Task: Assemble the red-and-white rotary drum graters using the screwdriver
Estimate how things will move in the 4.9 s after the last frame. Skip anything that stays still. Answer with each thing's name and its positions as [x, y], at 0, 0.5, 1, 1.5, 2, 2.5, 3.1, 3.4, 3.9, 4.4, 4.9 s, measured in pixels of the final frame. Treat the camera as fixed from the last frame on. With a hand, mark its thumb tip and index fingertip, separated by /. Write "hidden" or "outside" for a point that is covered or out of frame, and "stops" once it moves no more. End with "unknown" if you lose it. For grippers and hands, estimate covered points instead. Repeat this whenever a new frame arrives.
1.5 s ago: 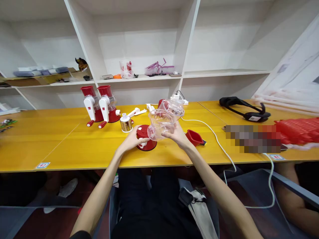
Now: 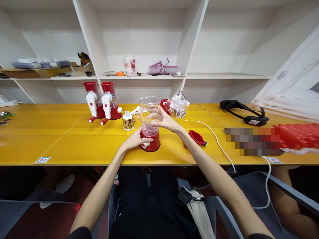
clear plastic grater housing: [150, 115] [158, 114] [151, 116] [152, 116] [152, 119] stops
right hand: [150, 126]/[149, 108] [156, 123]/[158, 108] [153, 125]/[150, 110] [155, 127]/[151, 110] [159, 110]/[154, 93] [153, 114]/[158, 107] [151, 114]/[160, 108] [149, 112]/[160, 109] [146, 109]/[161, 111] [151, 115]/[157, 114] [149, 114]/[158, 114]

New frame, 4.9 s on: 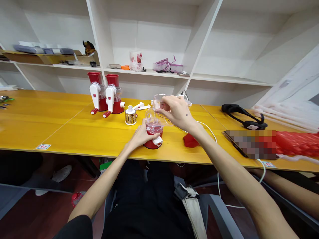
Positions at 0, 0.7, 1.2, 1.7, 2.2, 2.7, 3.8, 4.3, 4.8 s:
red food pusher: [190, 141] [190, 141] [193, 139] [204, 105] [172, 85] [169, 87] [168, 83] [166, 91] [165, 102]
right hand: [154, 109]/[163, 110] [159, 111]/[160, 97] [189, 140]/[188, 126] [203, 107]/[203, 91] [164, 93]/[160, 79] [161, 84]/[159, 82] [159, 80]/[161, 73] [156, 84]/[162, 86] [141, 95]/[162, 99]

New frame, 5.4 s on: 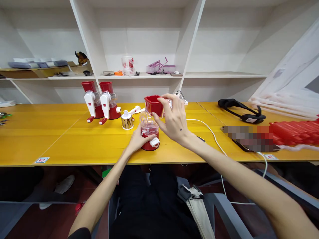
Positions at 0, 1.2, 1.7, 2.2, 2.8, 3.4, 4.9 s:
red grater base: [150, 141] [164, 141] [168, 141] [168, 143] [163, 144] stops
clear plastic grater housing: [149, 121] [172, 121] [177, 121] [176, 124] [167, 125] [171, 124] [175, 126]
red food pusher: [154, 106] [166, 104] [167, 105] [165, 108] [160, 109] stops
metal grater drum with white ends: [127, 121] [127, 121] [127, 118] [129, 121] [134, 118] [144, 124] [155, 127]
left hand: [155, 135]/[148, 124] [159, 139]/[156, 135] [134, 125]/[122, 115] [135, 127]/[125, 119] [131, 122]/[128, 118] [139, 123]/[136, 122] [145, 118]/[144, 126]
right hand: [155, 113]/[157, 100] [158, 130]/[169, 115] [162, 139]/[170, 122] [165, 141]/[167, 123] [161, 141]/[164, 120] [162, 141]/[163, 122] [170, 133]/[169, 124]

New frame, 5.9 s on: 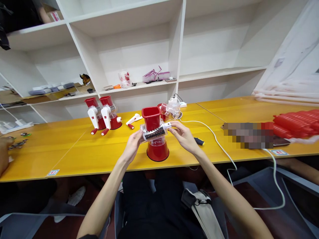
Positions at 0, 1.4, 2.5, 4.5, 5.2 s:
red grater base: [158, 150] [124, 140] [146, 145] stops
clear plastic grater housing: [156, 133] [116, 123] [144, 130] stops
red food pusher: [152, 118] [107, 106] [140, 115] stops
metal grater drum with white ends: [154, 133] [114, 120] [143, 128] stops
white crank handle with red grip: [133, 120] [133, 120] [133, 120] [124, 101] [160, 144]
left hand: [145, 130]/[151, 131] [109, 121]/[110, 122] [140, 135]/[140, 129] [130, 101]/[126, 99] [171, 153]/[164, 150]
right hand: [169, 129]/[167, 128] [173, 130]/[173, 130] [168, 134]/[167, 132] [166, 132]/[166, 130] [184, 136]/[176, 132]

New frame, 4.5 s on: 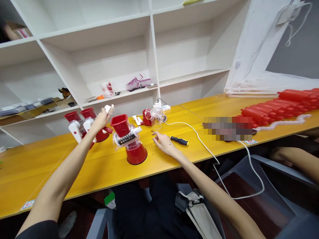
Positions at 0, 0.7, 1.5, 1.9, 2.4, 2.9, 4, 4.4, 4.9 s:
white crank handle with red grip: [107, 113] [140, 159] [146, 166] [145, 164] [146, 180] [147, 187] stops
white crank cover plate: hidden [158, 146] [148, 144] [154, 134] [148, 167] [155, 176] [154, 175] [154, 174] [158, 174]
left hand: [112, 112]/[107, 111] [151, 162]/[145, 160] [159, 170]/[156, 154] [150, 160]/[154, 165] [139, 151]/[158, 179] [150, 176]/[162, 181] [153, 167]/[160, 183] [152, 165]/[160, 181] [157, 175]/[165, 178]
right hand: [152, 138]/[152, 136] [157, 145]/[153, 140] [159, 138]/[161, 142] [167, 132]/[169, 134] [165, 167]/[159, 169] [171, 173]/[162, 177] [171, 170]/[161, 174] [170, 167]/[160, 173] [172, 169]/[156, 168]

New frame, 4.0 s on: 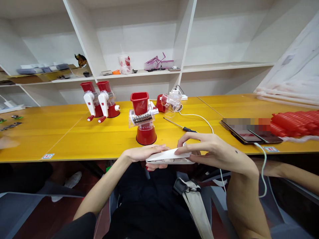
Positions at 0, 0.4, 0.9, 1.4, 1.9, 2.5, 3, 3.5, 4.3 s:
white crank handle with red grip: [168, 161] [169, 160] [171, 161] [175, 137] [172, 130] [166, 132] [167, 146] [161, 152] [161, 144]
white crank cover plate: [167, 155] [168, 154] [173, 155] [170, 140] [169, 137] [164, 140] [172, 159] [173, 166] [175, 148]
left hand: [170, 147]/[171, 163] [169, 146]/[172, 162] [173, 155]/[176, 161] [172, 143]/[175, 139] [167, 140]/[170, 131] [170, 140]/[157, 130] [166, 144]/[163, 123] [163, 159]/[162, 146] [163, 161]/[160, 135]
right hand: [187, 154]/[176, 156] [187, 152]/[174, 155] [188, 153]/[172, 150] [212, 118]/[202, 110] [170, 129]/[163, 123] [160, 135]/[164, 129] [161, 143]/[158, 136] [160, 161]/[156, 155] [161, 157]/[160, 139]

